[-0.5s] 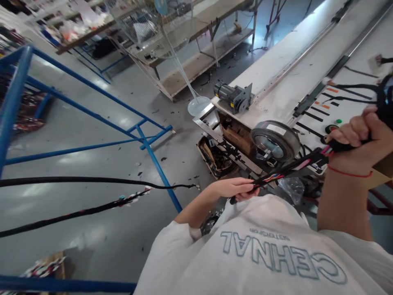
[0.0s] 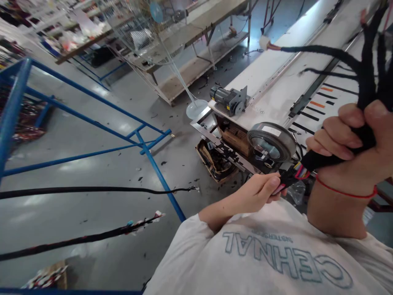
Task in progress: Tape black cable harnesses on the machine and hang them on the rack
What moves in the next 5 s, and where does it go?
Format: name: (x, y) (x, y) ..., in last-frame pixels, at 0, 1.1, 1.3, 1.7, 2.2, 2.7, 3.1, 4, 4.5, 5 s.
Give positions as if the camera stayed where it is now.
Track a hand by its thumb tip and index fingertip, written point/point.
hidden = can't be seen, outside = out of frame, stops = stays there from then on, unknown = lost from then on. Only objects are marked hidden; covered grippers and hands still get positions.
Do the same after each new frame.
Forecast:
black cable harness with connectors: (302, 169) (303, 151) (302, 148) (297, 150) (290, 169) (288, 172) (284, 162) (253, 179) (248, 170) (256, 148)
left hand: (281, 176)/(282, 196) (264, 179)/(261, 189) (254, 178)/(255, 186) (249, 180)/(246, 185) (285, 171)/(287, 192) (289, 180)/(286, 191) (273, 172)/(274, 176) (257, 153)/(263, 155) (233, 169)/(236, 183) (249, 149)/(249, 155)
right hand: (375, 106)/(360, 128) (370, 98)/(357, 116) unknown

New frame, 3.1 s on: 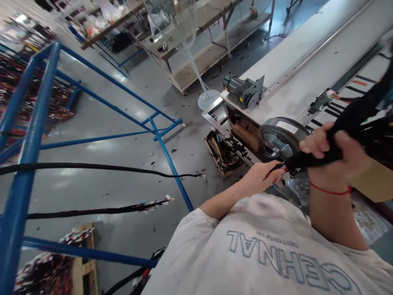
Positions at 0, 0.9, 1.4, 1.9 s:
black cable harness with connectors: (298, 161) (260, 175) (256, 166) (266, 145)
left hand: (284, 171)/(284, 175) (268, 150)/(274, 152) (241, 164)/(242, 178) (259, 144)/(259, 150)

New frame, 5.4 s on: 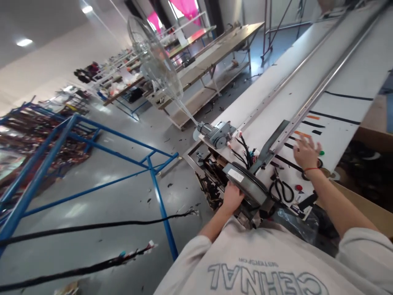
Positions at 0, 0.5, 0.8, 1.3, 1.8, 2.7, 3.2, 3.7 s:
black cable harness with connectors: (247, 168) (235, 193) (230, 200) (237, 191) (237, 196) (237, 194) (234, 197) (232, 199)
black scissors: (280, 188) (280, 188) (280, 188) (277, 173) (282, 173) stops
left hand: (245, 188)/(241, 180) (214, 216)/(215, 219) (185, 234)/(183, 241) (230, 200)/(229, 207) (232, 194)/(231, 206) (232, 200)/(233, 207) (226, 204)/(228, 212) (224, 201)/(231, 208)
right hand: (295, 145)/(294, 139) (313, 156)/(322, 151) (311, 153)/(323, 150) (278, 182)/(282, 176) (295, 184)/(323, 194) (304, 184)/(324, 192) stops

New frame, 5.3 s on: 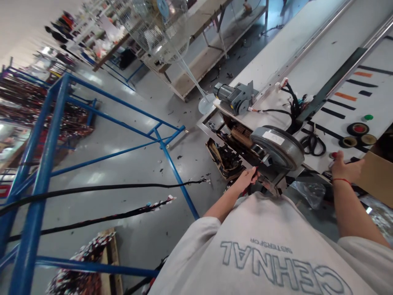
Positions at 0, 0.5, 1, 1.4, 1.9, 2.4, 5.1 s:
black cable harness with connectors: (262, 164) (259, 164) (256, 168) (256, 171) (267, 162) hidden (262, 158)
left hand: (255, 167)/(259, 177) (255, 171)/(257, 178) (247, 192)/(245, 194) (245, 183)/(246, 188) (257, 173)/(257, 178) unknown

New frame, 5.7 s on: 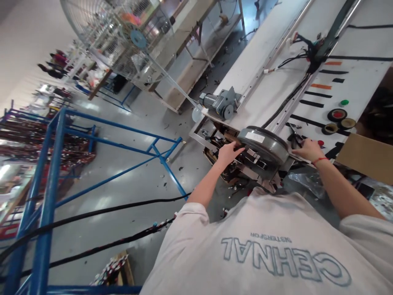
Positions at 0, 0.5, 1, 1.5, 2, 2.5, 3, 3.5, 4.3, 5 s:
black cable harness with connectors: (273, 117) (273, 117) (273, 117) (276, 131) (279, 128) (279, 127) (277, 127) (272, 127) (278, 128) (279, 124)
black scissors: (296, 138) (282, 195) (291, 193) (296, 143) (301, 142) stops
left hand: (245, 149)/(240, 148) (246, 149)/(241, 145) (244, 153)/(244, 162) (261, 156)/(263, 163) (263, 162)/(257, 169) (252, 189)/(243, 199) (251, 167)/(251, 176) (246, 160)/(249, 168) (249, 164)/(249, 167) (249, 182)/(248, 185)
right hand: (289, 151)/(299, 144) (279, 187)/(261, 192) (287, 176)/(286, 196) (304, 141)/(310, 138) (332, 112)/(340, 108) (333, 112)/(341, 106) (336, 109)/(341, 104) (252, 163)/(250, 159) (251, 159)/(245, 149) unknown

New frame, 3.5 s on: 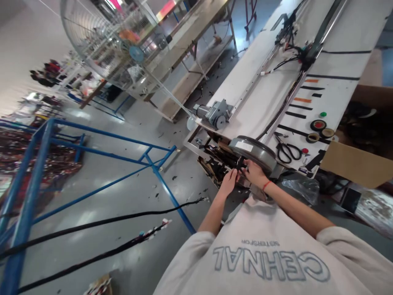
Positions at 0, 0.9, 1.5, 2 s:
left hand: (237, 169)/(240, 177) (241, 173)/(241, 176) (242, 191)/(241, 194) (232, 194)/(232, 202)
right hand: (243, 171)/(242, 168) (242, 168)/(237, 159) unknown

